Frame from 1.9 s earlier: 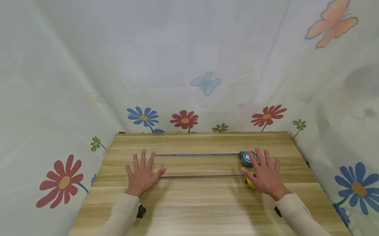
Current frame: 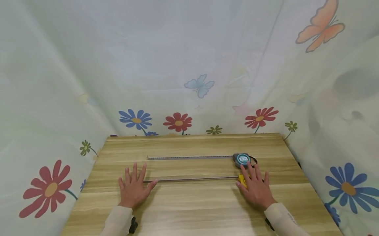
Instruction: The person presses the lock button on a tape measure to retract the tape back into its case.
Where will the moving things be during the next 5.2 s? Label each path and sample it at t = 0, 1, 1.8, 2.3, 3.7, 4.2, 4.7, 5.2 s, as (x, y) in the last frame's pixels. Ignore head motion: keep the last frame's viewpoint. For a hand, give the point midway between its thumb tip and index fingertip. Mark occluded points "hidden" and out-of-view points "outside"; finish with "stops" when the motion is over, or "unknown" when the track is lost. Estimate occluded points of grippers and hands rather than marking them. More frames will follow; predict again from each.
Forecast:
yellow tape measure: (244, 180) (244, 180) (244, 180) (244, 180) (246, 180) (252, 174) stops

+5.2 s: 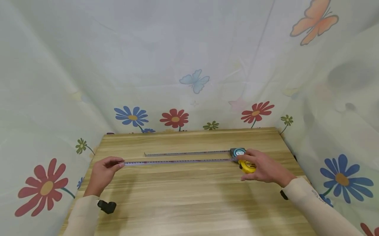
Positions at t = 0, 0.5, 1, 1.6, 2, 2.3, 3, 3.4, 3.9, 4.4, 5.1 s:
yellow tape measure: (248, 167) (247, 162) (247, 161) (248, 161) (248, 159) (248, 158) (247, 157) (246, 157) stops
right hand: (233, 168) (232, 165) (236, 169) (233, 161) (235, 159) (236, 157) (234, 156) stops

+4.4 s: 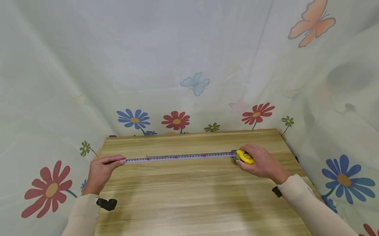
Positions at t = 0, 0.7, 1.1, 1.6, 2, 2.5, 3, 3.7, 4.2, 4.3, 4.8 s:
yellow tape measure: (245, 157) (244, 157) (244, 158) (242, 157) (241, 157) stops
left hand: (123, 157) (124, 157) (125, 157) (125, 157) (126, 157) (127, 157) (128, 157) (130, 156) stops
right hand: (233, 157) (232, 157) (232, 157) (231, 158) (229, 157) stops

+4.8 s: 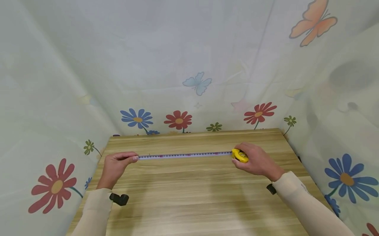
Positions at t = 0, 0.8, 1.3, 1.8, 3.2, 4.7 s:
left hand: (135, 154) (136, 154) (137, 154) (138, 154) (142, 153) (144, 153)

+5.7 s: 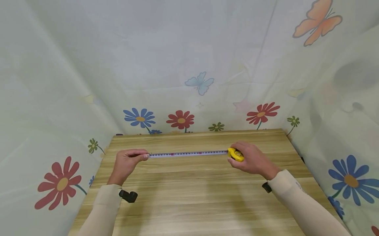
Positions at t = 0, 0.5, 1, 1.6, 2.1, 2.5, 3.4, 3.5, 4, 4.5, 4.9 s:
left hand: (146, 153) (146, 152) (147, 152) (148, 152) (149, 152) (149, 152) (150, 152) (150, 152) (152, 152) stops

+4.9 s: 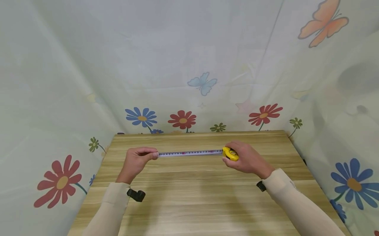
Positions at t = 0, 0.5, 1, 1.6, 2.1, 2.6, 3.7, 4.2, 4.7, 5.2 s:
yellow tape measure: (231, 154) (230, 154) (228, 154) (227, 154) (226, 154) (224, 153) (224, 154) stops
right hand: (219, 155) (219, 155) (217, 155) (216, 155) (216, 155) (214, 154) (213, 154) stops

